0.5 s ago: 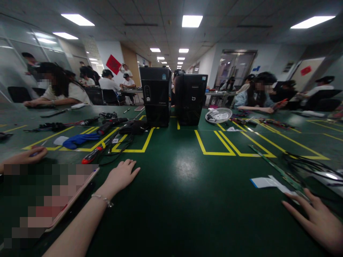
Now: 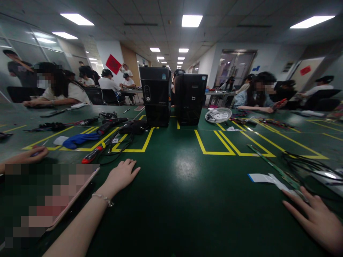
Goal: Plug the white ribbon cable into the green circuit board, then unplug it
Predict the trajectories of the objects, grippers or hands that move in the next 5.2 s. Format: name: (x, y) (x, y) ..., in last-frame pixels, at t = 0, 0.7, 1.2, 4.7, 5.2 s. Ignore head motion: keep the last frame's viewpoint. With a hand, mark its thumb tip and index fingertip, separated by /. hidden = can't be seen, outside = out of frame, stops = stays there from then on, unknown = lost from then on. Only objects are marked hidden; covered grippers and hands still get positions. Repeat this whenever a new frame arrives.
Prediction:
white ribbon cable: (271, 180) (268, 200) (265, 206) (172, 215) (172, 215)
right hand: (287, 205)/(285, 194) (290, 208)/(280, 197) (278, 214)/(267, 201) unknown

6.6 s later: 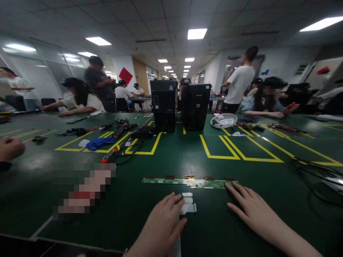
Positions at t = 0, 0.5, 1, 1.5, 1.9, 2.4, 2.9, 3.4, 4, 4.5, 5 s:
white ribbon cable: (185, 209) (189, 206) (189, 205) (190, 204) (190, 204) (190, 203) (190, 203) (189, 203) (190, 203) (189, 203) (192, 204)
long green circuit board: (190, 183) (177, 183) (172, 183) stops
left hand: (185, 219)/(186, 201) (198, 228)/(199, 205) (200, 226)/(198, 204) (200, 225)/(198, 202) (200, 224)/(199, 201) (198, 221)/(200, 201) (202, 223)/(199, 200) (210, 235)/(198, 204) (207, 233)/(198, 201) (208, 232)/(198, 200) (189, 216)/(191, 195)
right hand: (228, 202)/(227, 184) (216, 210)/(213, 190) (209, 202)/(200, 191) (208, 204)/(199, 190) (208, 205)/(199, 191) stops

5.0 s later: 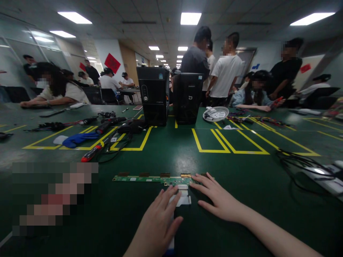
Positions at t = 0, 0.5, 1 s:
white ribbon cable: (182, 201) (172, 205) (172, 205)
left hand: (178, 214)/(181, 192) (139, 200)/(141, 190) (139, 200)/(141, 189)
right hand: (199, 202)/(190, 185) (211, 189)/(203, 182) (203, 199)/(193, 187)

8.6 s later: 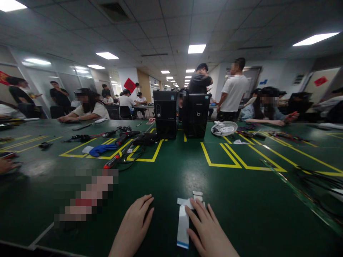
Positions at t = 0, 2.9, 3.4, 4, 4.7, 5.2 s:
white ribbon cable: (185, 211) (183, 210) (183, 210) (183, 210) (194, 207) (194, 213)
long green circuit board: (292, 187) hidden (205, 190) (183, 189) (178, 189) (175, 190)
left hand: (151, 208)/(153, 199) (151, 209)/(153, 200) (151, 209)/(154, 199) (152, 209)/(156, 200) (204, 225)/(201, 207) (204, 240)/(203, 219)

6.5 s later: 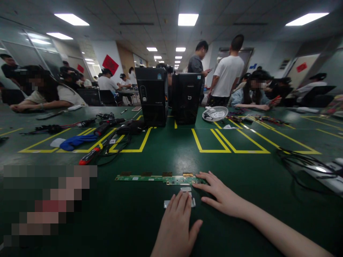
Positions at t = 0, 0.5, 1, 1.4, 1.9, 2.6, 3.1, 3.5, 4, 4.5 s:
left hand: (200, 220)/(192, 197) (196, 216)/(191, 194) (193, 211)/(192, 195) (192, 211)/(191, 195) (192, 210)/(191, 195) (192, 209)/(191, 194) (189, 207)/(191, 194) (191, 209)/(191, 194) (198, 226)/(190, 199) (197, 222)/(189, 198)

